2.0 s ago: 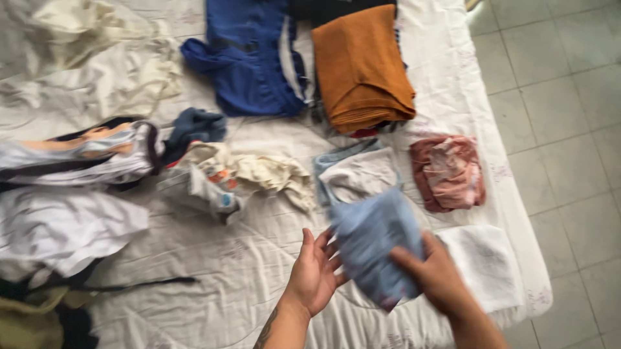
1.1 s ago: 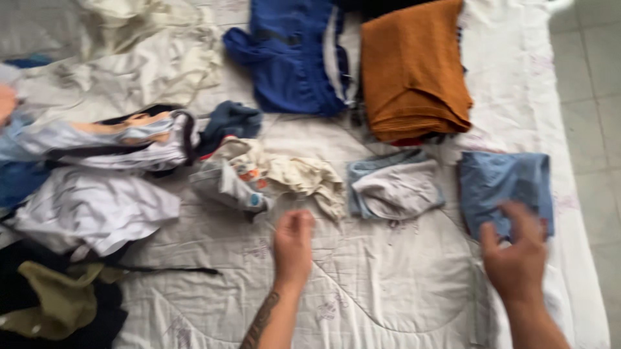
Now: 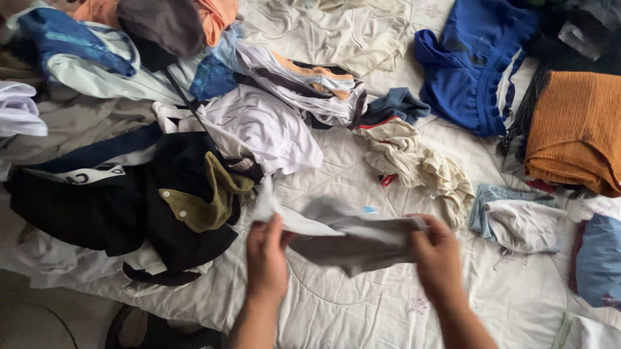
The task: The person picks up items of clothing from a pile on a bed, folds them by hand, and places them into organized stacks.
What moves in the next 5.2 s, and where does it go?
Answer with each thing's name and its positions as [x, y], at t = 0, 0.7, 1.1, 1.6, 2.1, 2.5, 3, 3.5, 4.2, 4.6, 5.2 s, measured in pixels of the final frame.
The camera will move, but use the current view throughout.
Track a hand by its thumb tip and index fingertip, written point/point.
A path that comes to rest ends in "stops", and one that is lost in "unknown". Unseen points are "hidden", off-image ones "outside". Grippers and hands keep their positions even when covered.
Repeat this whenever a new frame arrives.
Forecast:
grey shirt with orange print: [344, 236] [382, 250] [376, 257] [366, 266] [366, 278] [368, 286] [364, 299] [367, 277] [370, 266] [370, 271] [324, 280]
left hand: [279, 217]/[293, 216] [321, 248]/[313, 237] [316, 242]/[308, 241] [303, 280]/[306, 271] [296, 328]/[299, 319] [299, 344]/[295, 342] outside [286, 260]/[281, 251] [283, 249]/[279, 244] [301, 290]/[279, 268] [289, 286]/[290, 272]
right hand: [415, 231]/[410, 217] [460, 313]/[461, 310] [443, 324]/[440, 315] [457, 310]/[442, 304] [413, 323]/[406, 334] [442, 335]/[427, 337] [452, 331]/[453, 333] [445, 256]/[453, 245] [457, 238]/[457, 234] [461, 256]/[464, 250] [333, 291]/[332, 266]

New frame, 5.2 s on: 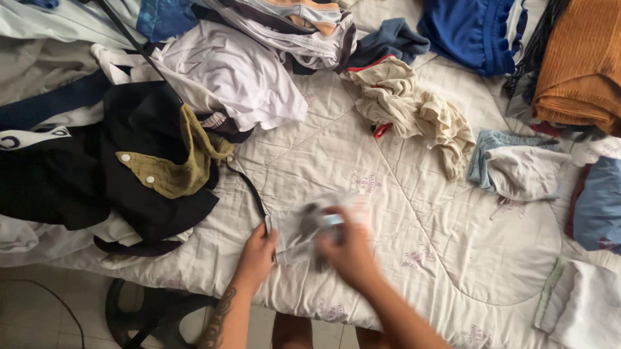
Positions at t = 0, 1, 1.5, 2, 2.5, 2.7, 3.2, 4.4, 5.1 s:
grey shirt with orange print: [315, 229] [404, 221] [525, 169] stops
cream T-shirt with red trim: [412, 109] [412, 109] [412, 109] [412, 109] [417, 111] [420, 108] [547, 2] [572, 90] [489, 216]
left hand: [280, 237]/[281, 224] [384, 215]/[373, 211] [496, 172]/[476, 152] [443, 154]/[444, 143] [418, 147]/[423, 139] [432, 149]/[434, 134] outside outside outside
right hand: [323, 238]/[322, 214] [431, 231]/[428, 221] [562, 180]/[583, 162] [499, 212]/[518, 186] [447, 181]/[459, 157] [431, 163]/[451, 133] outside outside outside

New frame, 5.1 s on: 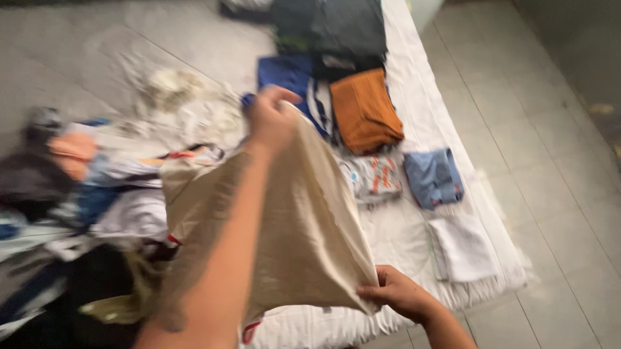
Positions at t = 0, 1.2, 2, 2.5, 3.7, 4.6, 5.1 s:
cream T-shirt with red trim: [286, 228] [304, 258] [291, 233] [296, 219] [269, 263] [262, 250] [331, 186]
left hand: [286, 105]/[295, 98] outside [227, 247]/[214, 249] [243, 202]/[228, 194] [234, 267]/[229, 265] [248, 253]/[249, 246] [307, 201]/[308, 198]
right hand: [359, 293]/[354, 290] [404, 288]/[407, 294] [367, 214]/[374, 207] [347, 190]/[350, 181] [307, 259]/[313, 249] [298, 249]/[295, 250] [362, 200]/[356, 195]

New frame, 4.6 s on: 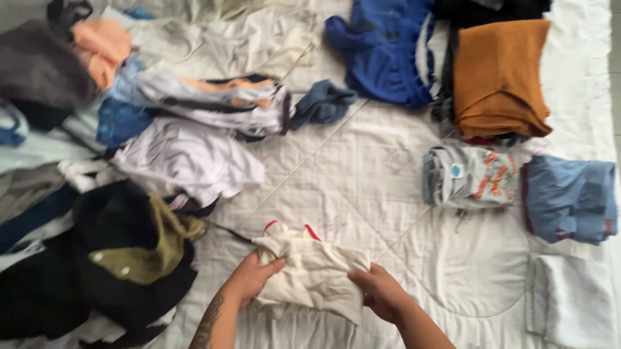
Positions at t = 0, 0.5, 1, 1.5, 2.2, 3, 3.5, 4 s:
cream T-shirt with red trim: [312, 273] [421, 213] [517, 122] [512, 66] [507, 82] stops
white jersey with dark trim: [213, 102] [213, 102] [213, 102] [213, 102] [245, 101] [215, 128] [213, 168] [213, 168]
left hand: [284, 262]/[284, 249] [374, 210]/[372, 203] [478, 97]/[470, 89] [438, 96]/[432, 87] [296, 123]/[289, 120] [212, 203]/[208, 147] outside/[501, 288] outside
right hand: [351, 272]/[343, 269] [453, 226]/[440, 215] [525, 172]/[517, 156] [509, 126]/[516, 116] [421, 173]/[415, 166] [318, 323]/[323, 222] outside outside

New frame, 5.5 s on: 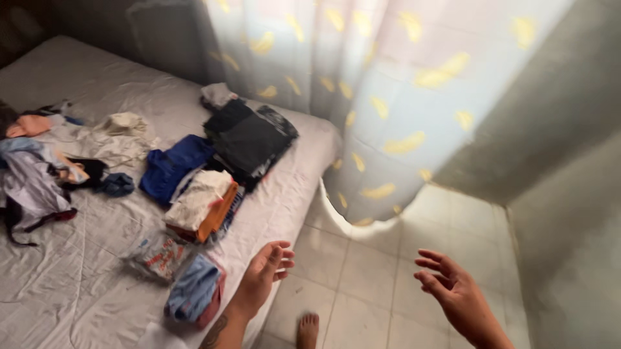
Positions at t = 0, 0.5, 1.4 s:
left hand: [277, 248]/[291, 247] [263, 147]/[272, 155] [160, 135]/[164, 142]
right hand: [423, 272]/[422, 254] [352, 133]/[349, 129] [217, 83]/[214, 85]

